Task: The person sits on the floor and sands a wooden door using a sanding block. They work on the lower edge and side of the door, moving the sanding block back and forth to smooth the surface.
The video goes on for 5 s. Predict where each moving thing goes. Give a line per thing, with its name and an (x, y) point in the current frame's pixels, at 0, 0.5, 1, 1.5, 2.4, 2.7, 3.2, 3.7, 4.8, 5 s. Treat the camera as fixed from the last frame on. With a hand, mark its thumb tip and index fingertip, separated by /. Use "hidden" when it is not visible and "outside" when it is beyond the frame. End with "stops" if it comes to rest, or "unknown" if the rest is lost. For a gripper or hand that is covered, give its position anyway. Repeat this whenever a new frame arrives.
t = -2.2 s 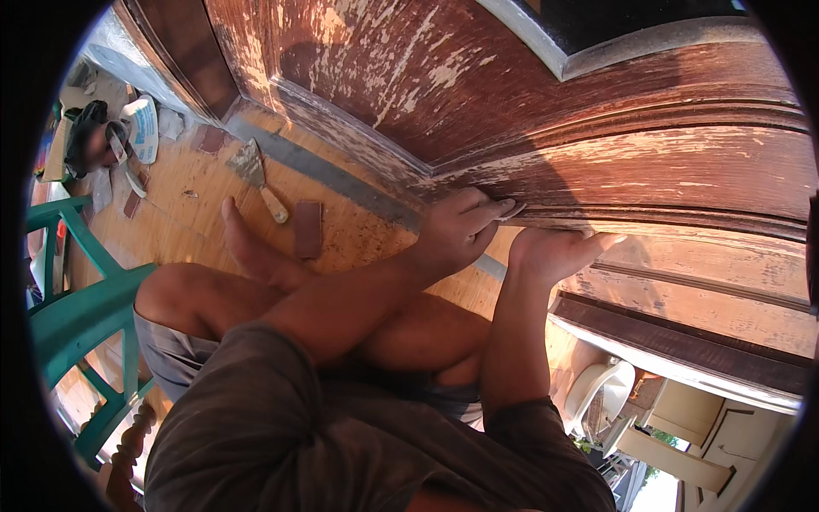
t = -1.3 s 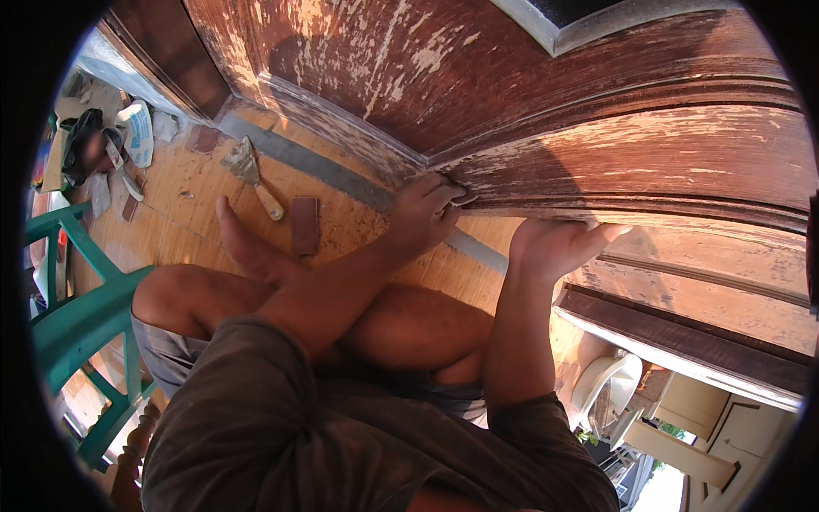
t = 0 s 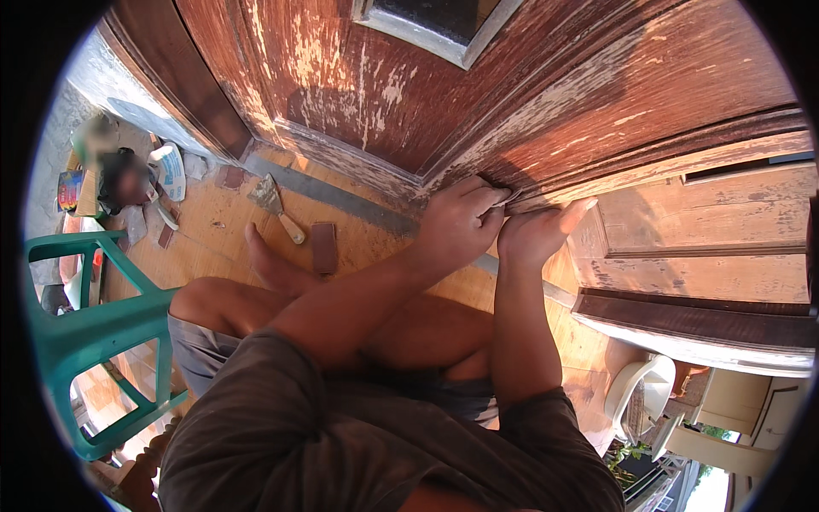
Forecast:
folded piece of sandpaper: (507, 198) (597, 178) (610, 176) (621, 170) (692, 114) (736, 94) (702, 106) (679, 139) (613, 128) (556, 173)
left hand: (496, 206)/(505, 192) (576, 185)/(604, 157) (596, 177)/(628, 146) (604, 178)/(642, 139) (674, 135)/(693, 101) (722, 111)/(740, 82) (697, 115)/(712, 99) (695, 128)/(705, 117) (597, 145)/(607, 130) (553, 173)/(562, 160)
right hand: (597, 199)/(573, 161) (563, 183)/(553, 148) (552, 182)/(533, 166) (557, 181)/(527, 166) (567, 181)/(533, 149) (569, 180)/(534, 151) (564, 177)/(525, 159) (564, 178)/(531, 148) (591, 192)/(544, 142) (591, 188)/(548, 140)

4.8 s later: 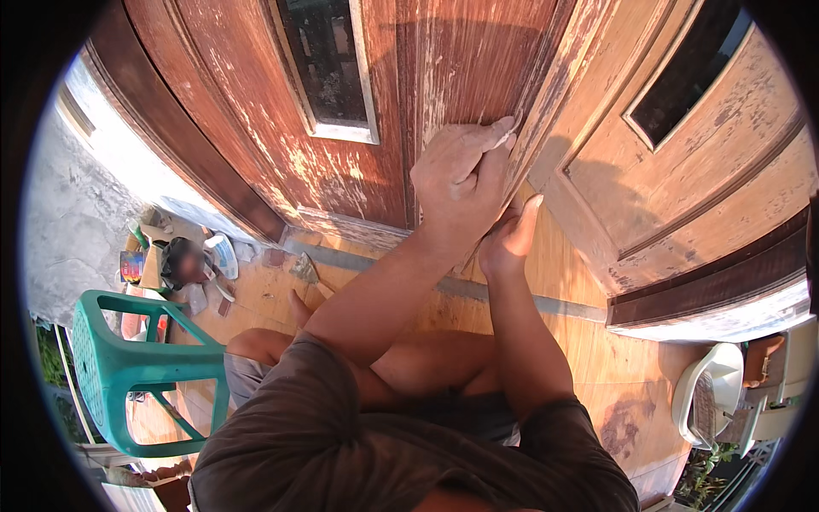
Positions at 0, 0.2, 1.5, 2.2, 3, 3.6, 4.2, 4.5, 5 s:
folded piece of sandpaper: (504, 134) (486, 191) (452, 266) (457, 241) (477, 200) (479, 193) (495, 147) (517, 92) (530, 38)
left hand: (497, 154)/(498, 139) (485, 192)/(487, 178) (453, 268)/(454, 259) (458, 246)/(459, 238) (488, 193)/(487, 185) (491, 180)/(495, 176) (507, 143)/(511, 138) (518, 107)/(519, 102) (517, 67)/(522, 63)
right hand: (542, 196)/(497, 172) (540, 193)/(500, 168) (538, 196)/(510, 173) (539, 197)/(511, 173) (529, 195)/(499, 171) (526, 191)/(492, 184) (518, 191)/(494, 174) stops

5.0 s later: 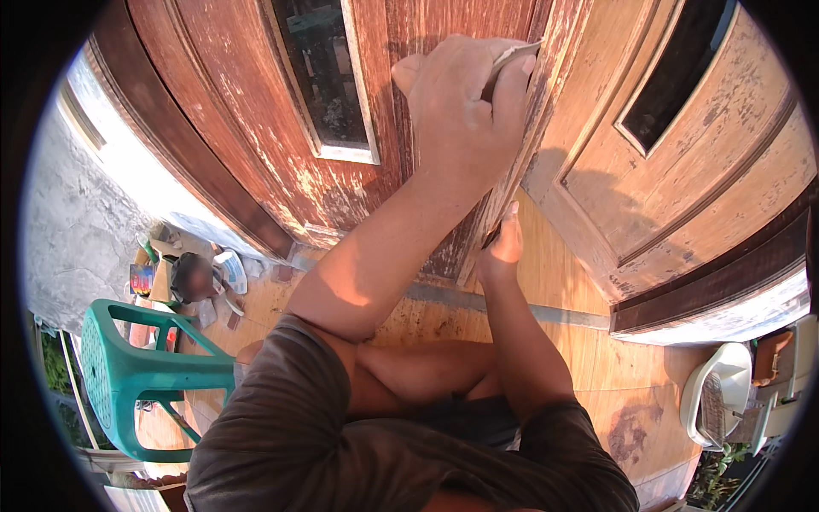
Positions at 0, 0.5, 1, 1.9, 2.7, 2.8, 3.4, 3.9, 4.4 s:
folded piece of sandpaper: (513, 58) (500, 128) (493, 166) (483, 209) (486, 230) (476, 243) (464, 254) (479, 228) (455, 249)
left hand: (503, 86)/(507, 82) (493, 138)/(495, 129) (494, 165)/(496, 157) (479, 211)/(481, 204) (486, 230)/(482, 223) (480, 238)/(476, 232) (457, 251)/(455, 239) (472, 234)/(474, 220) (450, 252)/(454, 242)
right hand: (512, 205)/(493, 192) (514, 204)/(490, 197) (519, 203)/(489, 211) (518, 207)/(499, 187) (527, 208)/(502, 191) (529, 210)/(506, 191) (528, 208)/(510, 187) (529, 209)/(514, 187) (528, 209)/(520, 187)

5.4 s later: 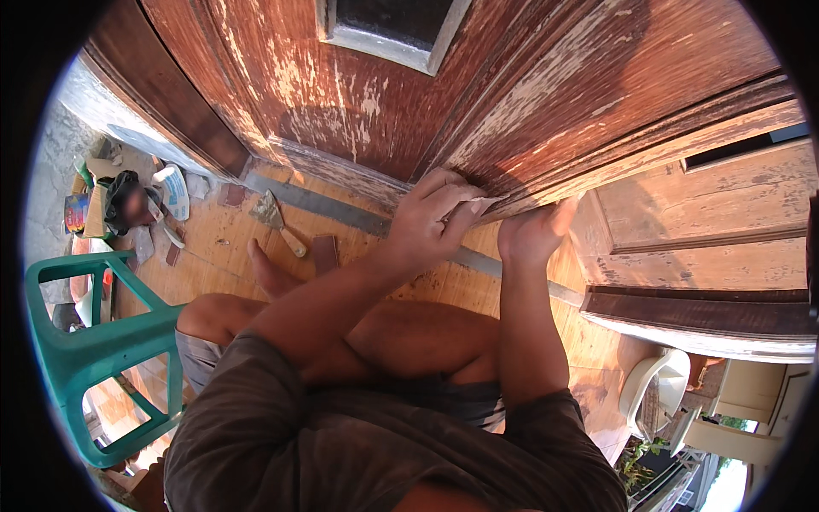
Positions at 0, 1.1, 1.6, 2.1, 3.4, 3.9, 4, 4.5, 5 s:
folded piece of sandpaper: (476, 207) (498, 202) (497, 189) (491, 190) (488, 190) (497, 185) (501, 183) (484, 185) (503, 188)
left hand: (474, 204)/(477, 195) (515, 201)/(503, 180) (518, 191)/(498, 170) (514, 191)/(495, 168) (513, 190)/(491, 169) (516, 189)/(500, 166) (516, 190)/(503, 167) (513, 185)/(492, 165) (515, 189)/(507, 171)
right hand: (575, 185)/(562, 152) (562, 183)/(537, 151) (567, 179)/(533, 149) stops

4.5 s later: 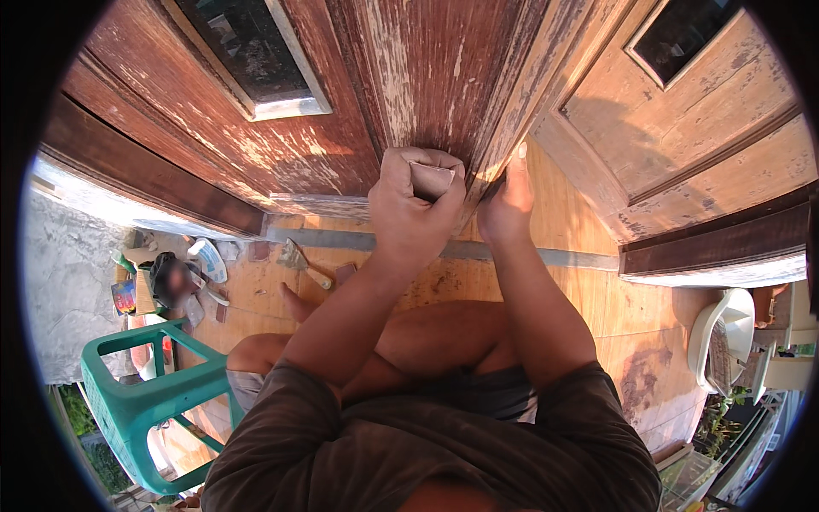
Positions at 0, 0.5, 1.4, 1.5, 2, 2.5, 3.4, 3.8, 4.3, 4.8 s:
folded piece of sandpaper: (431, 180) (453, 177) (445, 180) (448, 178) (455, 173) (444, 165) (452, 185) (451, 211) (449, 218) (466, 197)
left hand: (460, 170)/(430, 161) (468, 173)/(449, 160) (463, 173)/(437, 165) (466, 172)/(439, 165) (464, 170)/(450, 163) (458, 161)/(442, 149) (451, 187)/(449, 175) (454, 209)/(454, 203) (452, 214)/(454, 209) (466, 196)/(465, 188)
right hand: (521, 145)/(483, 129) (521, 145)/(481, 131) (521, 145)/(482, 131) (522, 145)/(483, 130) (520, 143)/(480, 137) (520, 143)/(479, 138) (526, 146)/(500, 122) (533, 145)/(505, 121) (535, 146)/(513, 120) (531, 147)/(512, 124)

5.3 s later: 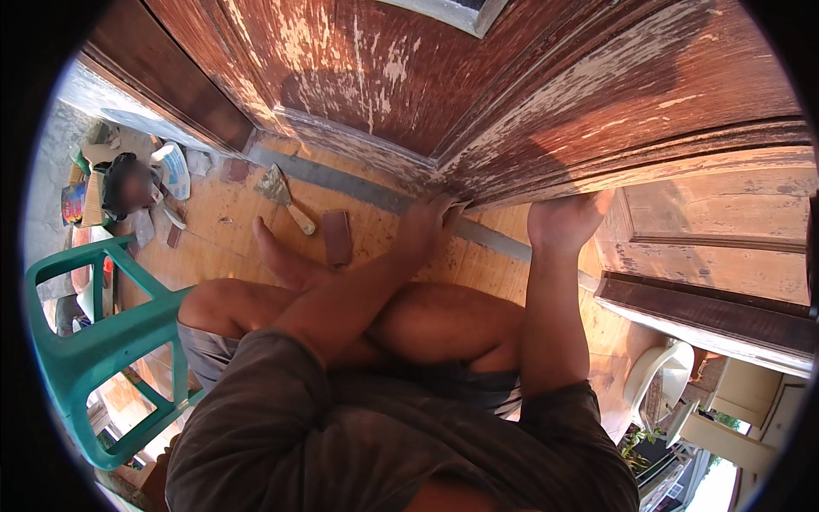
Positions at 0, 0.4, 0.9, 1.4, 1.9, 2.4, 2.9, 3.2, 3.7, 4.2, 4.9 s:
folded piece of sandpaper: (456, 207) (475, 207) (442, 221) (473, 217) (501, 191) (375, 221) (471, 185) hidden (672, 50) (683, 39) (542, 135)
left hand: (456, 210)/(455, 201) (471, 206)/(475, 200) (447, 220)/(440, 227) (475, 207)/(462, 207) (509, 170)/(512, 166) (369, 178)/(391, 169) (384, 146)/(406, 143) (338, 96)/(326, 79) (350, 111)/(322, 80) (352, 122)/(315, 83) (354, 125)/(315, 83)
right hand: (613, 167)/(592, 131) (616, 169)/(593, 132) (615, 170)/(593, 134) (611, 166)/(589, 132) (595, 174)/(580, 154) (358, 255)/(372, 194) (467, 207)/(466, 152) unknown

